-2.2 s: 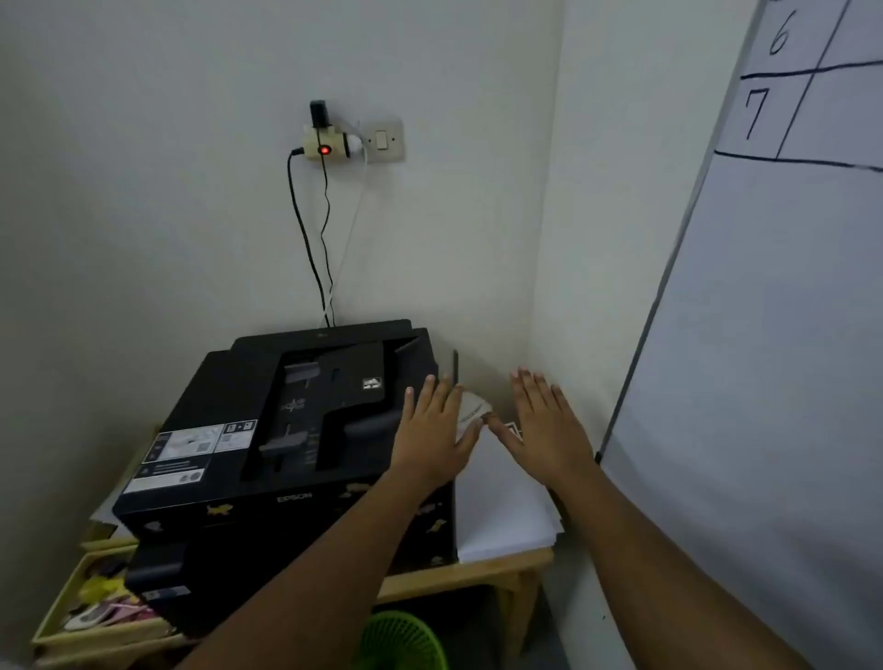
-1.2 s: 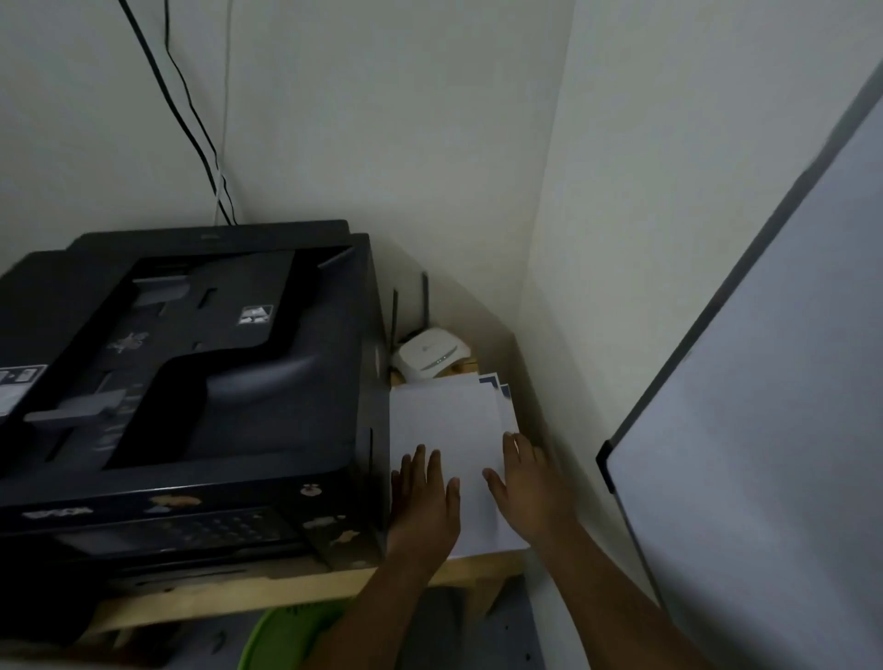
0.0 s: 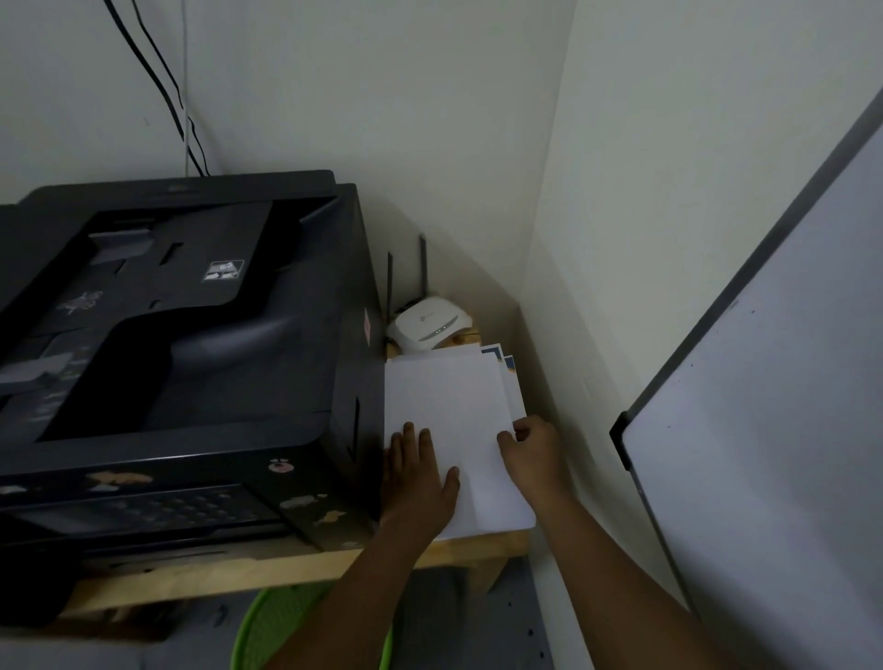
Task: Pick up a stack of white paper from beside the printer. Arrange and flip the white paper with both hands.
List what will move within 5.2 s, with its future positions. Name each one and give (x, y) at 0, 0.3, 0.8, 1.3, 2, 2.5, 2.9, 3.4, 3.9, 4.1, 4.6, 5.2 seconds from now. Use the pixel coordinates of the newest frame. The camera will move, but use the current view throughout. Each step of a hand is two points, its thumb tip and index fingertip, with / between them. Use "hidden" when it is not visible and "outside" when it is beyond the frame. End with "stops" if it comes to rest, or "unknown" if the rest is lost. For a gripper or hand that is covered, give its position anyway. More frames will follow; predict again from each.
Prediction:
stack of white paper: (453, 434) (453, 434) (451, 435) (453, 432) (453, 430) (463, 387) (476, 349) (469, 231) (366, 146) (208, 136) outside outside
left hand: (456, 465)/(423, 425) (452, 459)/(424, 426) (453, 461)/(424, 426) (453, 462)/(424, 427) (453, 458)/(426, 426) (464, 396)/(419, 379) (455, 344)/(409, 337) (393, 189)/(353, 234) (235, 104)/(252, 173) outside/(65, 109) outside outside
right hand: (505, 432)/(511, 430) (495, 428)/(511, 423) (494, 431)/(508, 428) (490, 419)/(506, 413) (489, 414)/(493, 405) (497, 376)/(496, 363) (512, 332)/(510, 329) (528, 171)/(524, 152) (466, 56)/(461, 25) (273, 13)/outside outside outside

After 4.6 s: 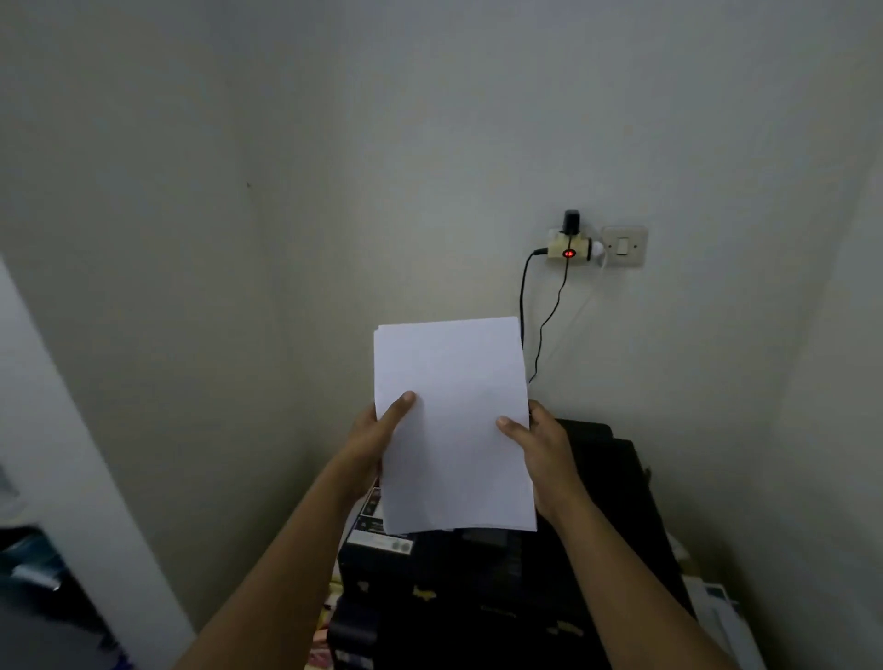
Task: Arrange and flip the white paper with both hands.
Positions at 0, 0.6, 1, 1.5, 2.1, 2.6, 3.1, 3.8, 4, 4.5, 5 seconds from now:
stack of white paper: (453, 423) (403, 430) (409, 433) (413, 429) (413, 434) (412, 434) (405, 418) (413, 435) (417, 451) stops
left hand: (414, 395)/(410, 397) (369, 411)/(376, 407) (376, 411)/(381, 408) (373, 408)/(378, 407) (377, 427)/(380, 429) (375, 416)/(376, 416) (366, 400)/(371, 400) (369, 408)/(368, 390) (365, 420)/(368, 413) stops
right hand: (499, 420)/(500, 404) (446, 433)/(453, 410) (446, 437)/(452, 414) (449, 432)/(457, 408) (444, 441)/(447, 425) (444, 429)/(453, 416) (441, 415)/(448, 396) (418, 401)/(422, 395) (416, 418)/(420, 410) (433, 427)/(452, 419) (458, 435)/(470, 427)

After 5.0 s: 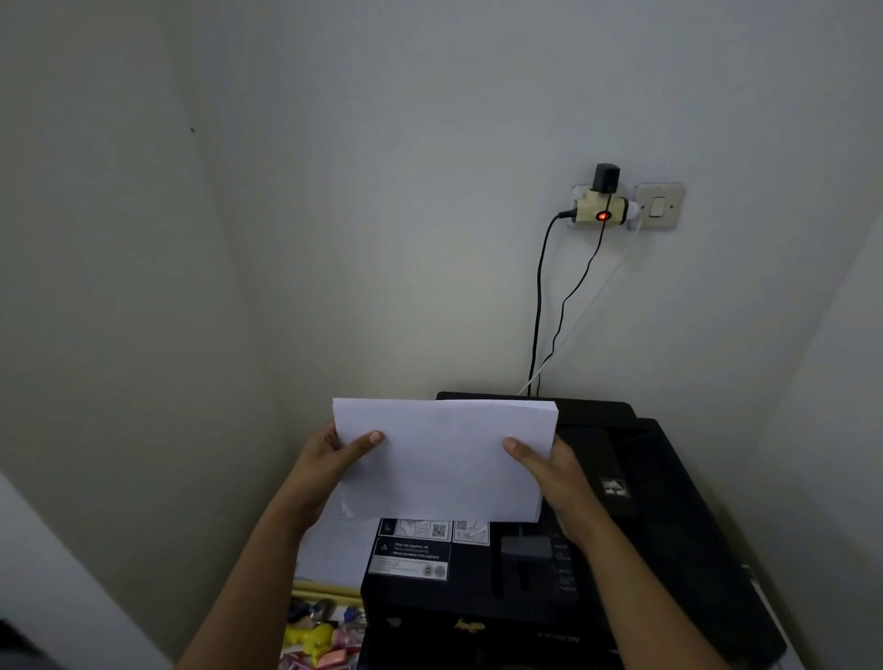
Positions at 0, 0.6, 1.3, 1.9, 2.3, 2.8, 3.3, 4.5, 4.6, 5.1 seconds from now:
stack of white paper: (443, 461) (434, 460) (433, 449) (438, 458) (412, 461) (416, 447) (411, 473) (437, 442) (432, 435) (428, 407)
left hand: (378, 436)/(374, 422) (363, 432)/(342, 411) (355, 434)/(347, 411) (369, 466)/(352, 430) (338, 467)/(325, 433) (340, 453)/(326, 417) (338, 461)/(332, 439) (355, 422)/(359, 383) (356, 399)/(366, 362) (404, 340)/(423, 330)
right hand: (502, 442)/(507, 427) (498, 446)/(502, 427) (504, 432)/(510, 408) (500, 455)/(513, 427) (473, 458)/(484, 431) (487, 490)/(490, 455) (484, 486)/(490, 455) (492, 499)/(492, 470) (501, 484)/(500, 461) (469, 401)/(470, 378)

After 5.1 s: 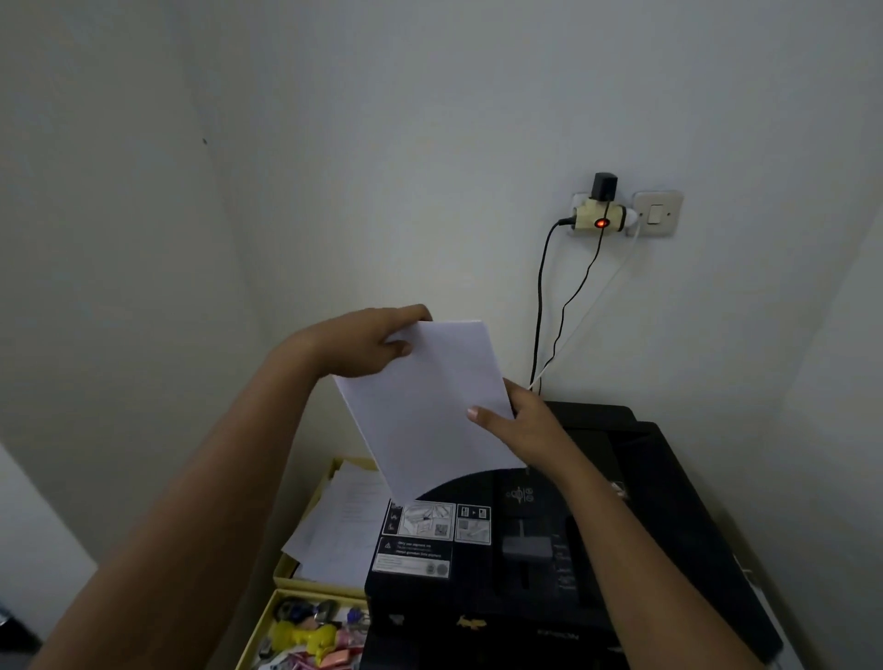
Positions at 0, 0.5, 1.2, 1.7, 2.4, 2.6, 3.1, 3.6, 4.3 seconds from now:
stack of white paper: (430, 407) (439, 425) (436, 436) (436, 426) (437, 430) (438, 433) (444, 443) (479, 517) outside
left hand: (407, 343)/(426, 333) (391, 340)/(379, 335) (394, 378)/(395, 375) (391, 369)/(390, 363) (389, 401)/(381, 392) (392, 402)/(387, 390) (405, 412)/(389, 390) (434, 482)/(438, 485) (507, 654)/(493, 632)
right hand: (470, 402)/(471, 380) (481, 420)/(478, 404) (476, 431)/(476, 412) (474, 429)/(475, 410) (469, 448)/(474, 415) (467, 456)/(476, 423) (483, 447)/(484, 410) (522, 508)/(527, 468) outside/(609, 625)

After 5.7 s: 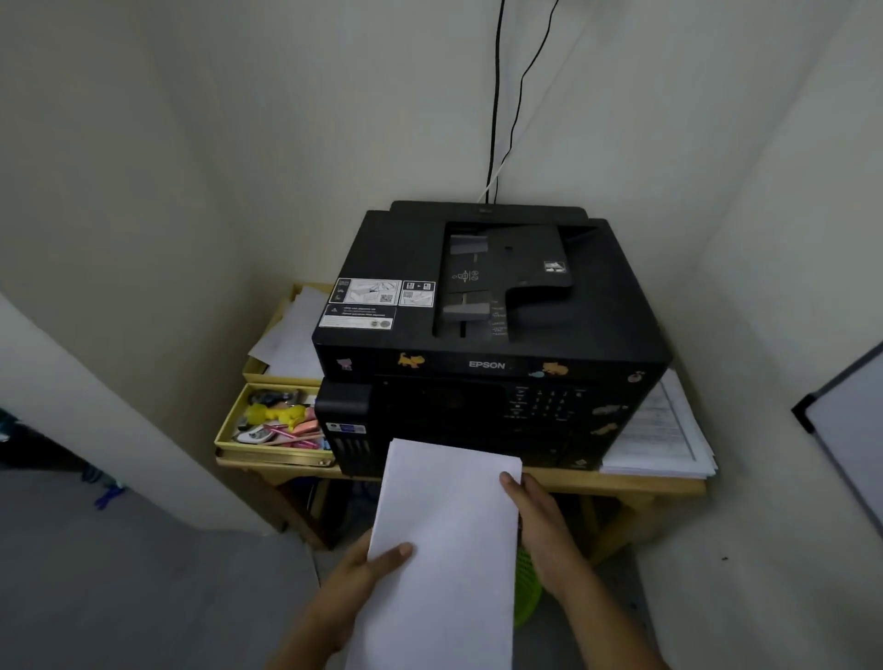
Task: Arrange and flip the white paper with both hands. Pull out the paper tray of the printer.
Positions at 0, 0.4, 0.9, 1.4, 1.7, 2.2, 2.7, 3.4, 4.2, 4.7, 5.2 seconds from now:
stack of white paper: (441, 560) (456, 553) (461, 558) (438, 558) (417, 559) (391, 545) (378, 541) (372, 556) (393, 528) (391, 516) (392, 520)
black printer paper tray: (476, 443) (476, 443) (476, 443) (476, 443) (476, 443) (477, 443) (477, 448) (478, 462) (486, 484) (482, 488) (487, 498)
left hand: (413, 546)/(408, 529) (417, 517)/(420, 516) (430, 526)/(424, 515) (407, 526)/(400, 515) (389, 533)/(383, 519) (364, 516)/(363, 501) (351, 511)/(350, 496) (342, 529)/(345, 512) (364, 489)/(367, 476) (361, 476)/(362, 460) (365, 474)/(362, 460)
right hand: (502, 477)/(497, 468) (506, 482)/(503, 474) (504, 491)/(507, 472) (506, 473)/(500, 466) (494, 438)/(492, 440) (486, 444)/(484, 444) (487, 443)/(478, 438) (489, 475)/(486, 479) (488, 526)/(485, 529) (501, 520)/(511, 513) (499, 538)/(503, 537)

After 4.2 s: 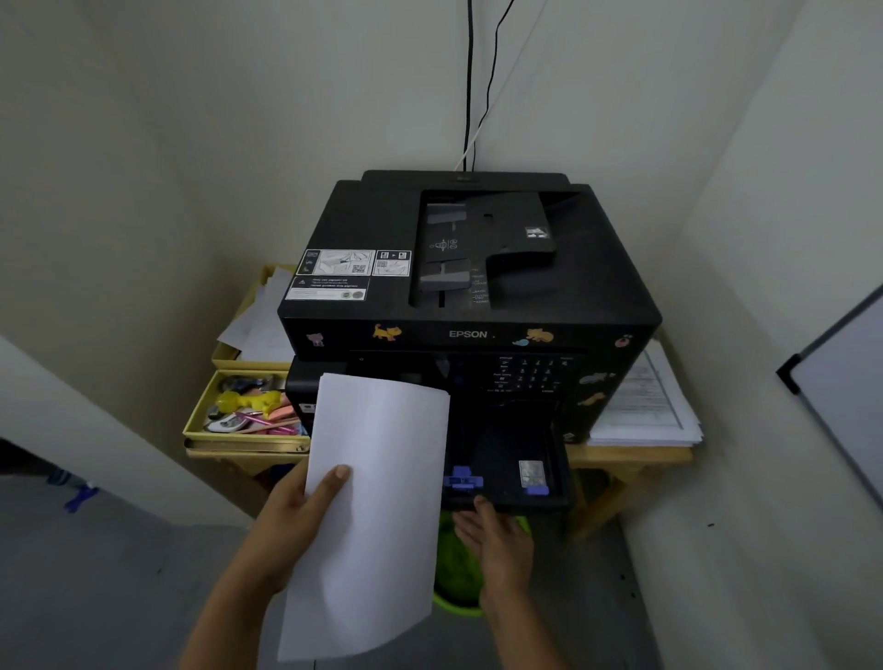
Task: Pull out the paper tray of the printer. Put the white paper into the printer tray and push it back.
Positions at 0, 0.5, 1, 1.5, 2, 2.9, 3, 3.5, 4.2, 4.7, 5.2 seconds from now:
stack of white paper: (374, 508) (371, 495) (372, 499) (362, 523) (402, 518) (426, 518) (422, 520) (424, 514) (422, 512) (428, 508) (427, 503)
black printer paper tray: (472, 459) (467, 463) (473, 473) (474, 489) (527, 437) stops
left hand: (341, 468)/(345, 456) (337, 455)/(338, 439) (340, 452)/(338, 438) (330, 472)/(336, 455) (355, 464)/(355, 452) (381, 469)/(382, 456) (378, 467)/(377, 454) (378, 462)/(375, 449) (382, 459)/(380, 446) (375, 458)/(374, 445) (372, 456)/(370, 443)
right hand: (475, 503)/(473, 506) (488, 495)/(498, 488) (487, 514)/(491, 513) (492, 526)/(494, 522) (470, 487)/(475, 481) (477, 468)/(487, 456) (478, 472)/(491, 449) (483, 462)/(492, 456) (476, 463)/(486, 459) (476, 458)/(487, 444) (484, 457)/(483, 444)

